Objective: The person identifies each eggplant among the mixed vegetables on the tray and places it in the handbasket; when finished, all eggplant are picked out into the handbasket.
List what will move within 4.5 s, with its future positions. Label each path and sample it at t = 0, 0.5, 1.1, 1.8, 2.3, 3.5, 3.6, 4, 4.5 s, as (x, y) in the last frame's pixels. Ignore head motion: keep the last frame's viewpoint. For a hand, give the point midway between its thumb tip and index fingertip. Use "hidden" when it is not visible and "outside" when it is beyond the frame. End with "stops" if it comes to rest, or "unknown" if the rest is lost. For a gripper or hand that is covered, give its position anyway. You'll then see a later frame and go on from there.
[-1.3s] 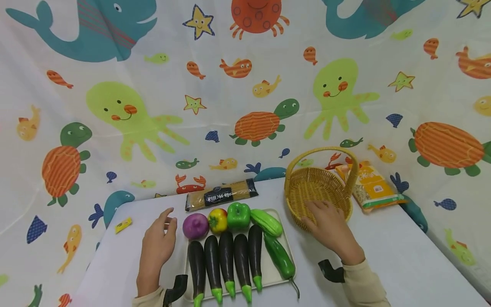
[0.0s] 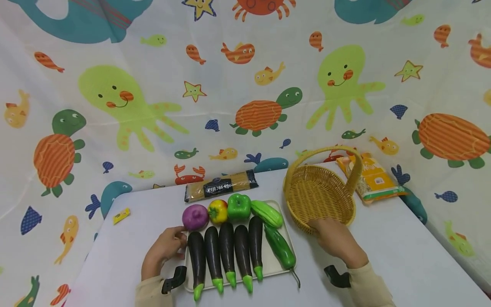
wicker handbasket: (319, 198) (319, 209) stops
dark eggplant with green stem: (255, 245) (255, 245) (255, 245) (255, 243) (260, 246) (313, 205) (315, 203) (308, 203) (303, 211)
right hand: (307, 233) (309, 247) (248, 265) (245, 264) (253, 260) (329, 189) (332, 185) (312, 177) (295, 183)

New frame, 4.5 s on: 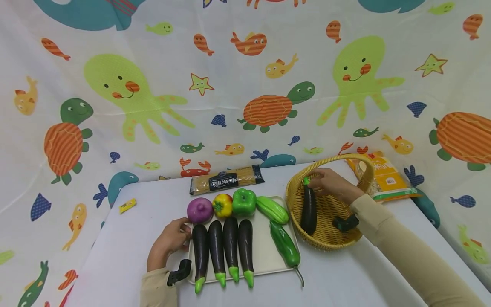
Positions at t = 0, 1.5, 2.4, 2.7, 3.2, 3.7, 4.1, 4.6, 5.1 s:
dark eggplant with green stem: (245, 248) (245, 248) (245, 248) (245, 248) (245, 248) (245, 245) (245, 246) (253, 241) (257, 237)
right hand: (303, 181) (295, 196) (305, 192) (303, 205) (243, 256) (236, 262) (237, 261) (256, 251) (263, 242)

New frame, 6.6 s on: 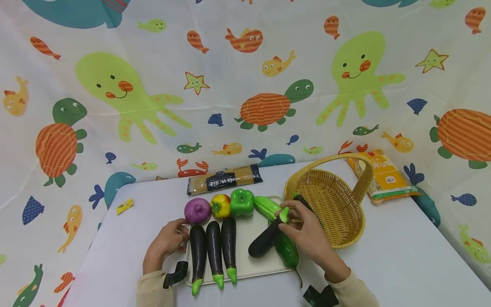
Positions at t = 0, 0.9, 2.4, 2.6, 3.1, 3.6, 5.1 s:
dark eggplant with green stem: (267, 238) (321, 212) (320, 213) (319, 213) (323, 219) (320, 215) (323, 208)
right hand: (275, 216) (320, 178) (301, 189) (302, 189) (302, 195) (302, 193) (304, 197)

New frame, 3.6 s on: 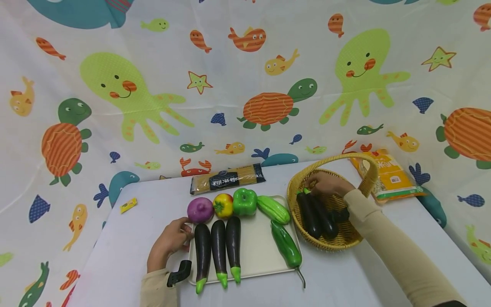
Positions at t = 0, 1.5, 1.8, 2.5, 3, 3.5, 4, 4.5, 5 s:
dark eggplant with green stem: (233, 246) (233, 246) (233, 246) (233, 246) (233, 244) (239, 245) (244, 244) (246, 238) (247, 236)
right hand: (305, 192) (307, 196) (302, 214) (228, 262) (224, 273) (231, 268) (249, 251) (256, 238) (255, 232)

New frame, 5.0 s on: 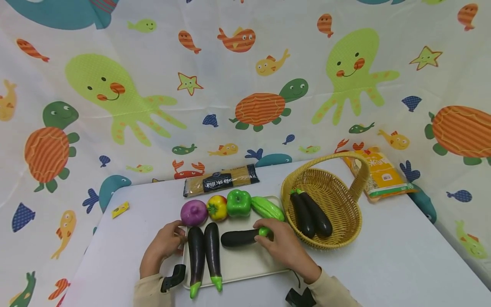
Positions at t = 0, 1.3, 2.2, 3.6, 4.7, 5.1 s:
dark eggplant with green stem: (242, 238) (305, 244) (333, 203) (328, 208) (325, 205) (323, 202)
right hand: (250, 234) (303, 204) (315, 178) (307, 187) (296, 199) (244, 229)

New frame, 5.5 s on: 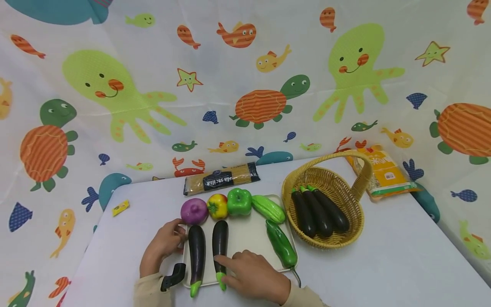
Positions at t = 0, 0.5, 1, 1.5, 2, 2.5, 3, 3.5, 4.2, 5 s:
dark eggplant with green stem: (220, 249) (218, 247) (226, 245) (230, 244) (231, 247) (236, 247) (249, 258) (314, 247) (310, 211) (310, 213)
right hand: (212, 272) (208, 280) (222, 268) (236, 252) (239, 243) (244, 233) (250, 227) (307, 203) (300, 181) (297, 186)

